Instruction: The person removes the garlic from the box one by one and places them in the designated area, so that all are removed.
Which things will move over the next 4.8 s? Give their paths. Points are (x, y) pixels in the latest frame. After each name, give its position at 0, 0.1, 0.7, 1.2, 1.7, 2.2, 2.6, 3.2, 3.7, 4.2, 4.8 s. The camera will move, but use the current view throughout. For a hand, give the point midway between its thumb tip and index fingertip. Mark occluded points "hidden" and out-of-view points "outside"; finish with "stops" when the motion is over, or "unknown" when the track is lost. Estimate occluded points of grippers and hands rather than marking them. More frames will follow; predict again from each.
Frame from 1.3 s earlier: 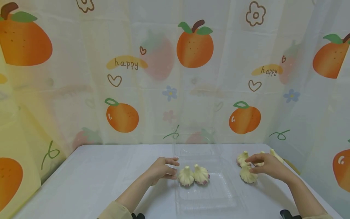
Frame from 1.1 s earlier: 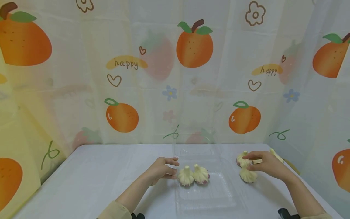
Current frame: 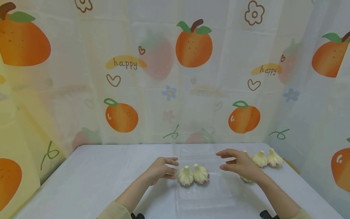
white garlic bulb with purple base: (201, 175) (201, 175) (201, 175) (201, 175) (201, 175) (200, 175) (200, 175) (202, 176) (203, 175) (209, 167) (224, 159)
right hand: (214, 161) (211, 162) (200, 166) (196, 167) (195, 170) (195, 172) (196, 175) (197, 175) (199, 173) (206, 167) (221, 158)

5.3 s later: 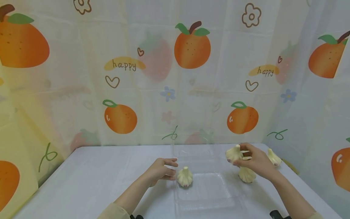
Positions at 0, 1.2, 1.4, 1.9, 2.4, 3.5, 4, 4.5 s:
white garlic bulb with purple base: (235, 155) (253, 154) (256, 155) (261, 159) (263, 162) (265, 171) stops
right hand: (231, 154) (250, 153) (252, 153) (257, 156) (260, 160) (261, 168) stops

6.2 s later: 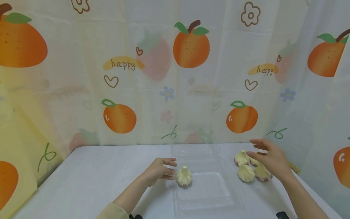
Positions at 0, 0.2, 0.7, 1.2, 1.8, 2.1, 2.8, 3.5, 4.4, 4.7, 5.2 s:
right hand: (244, 147) (236, 147) (218, 152) (201, 158) (186, 162) (182, 165) (180, 169) (180, 173) (179, 177) stops

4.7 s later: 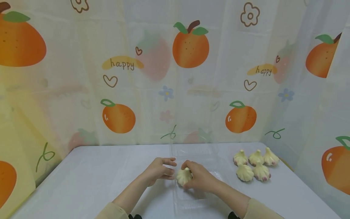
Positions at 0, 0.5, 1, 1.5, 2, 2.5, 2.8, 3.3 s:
white garlic bulb with purple base: (184, 177) (184, 177) (186, 173) (198, 159) (221, 151) (241, 142) (247, 142) (262, 141)
right hand: (179, 178) (180, 178) (181, 173) (193, 160) (215, 150) (234, 142) (241, 141) (255, 141)

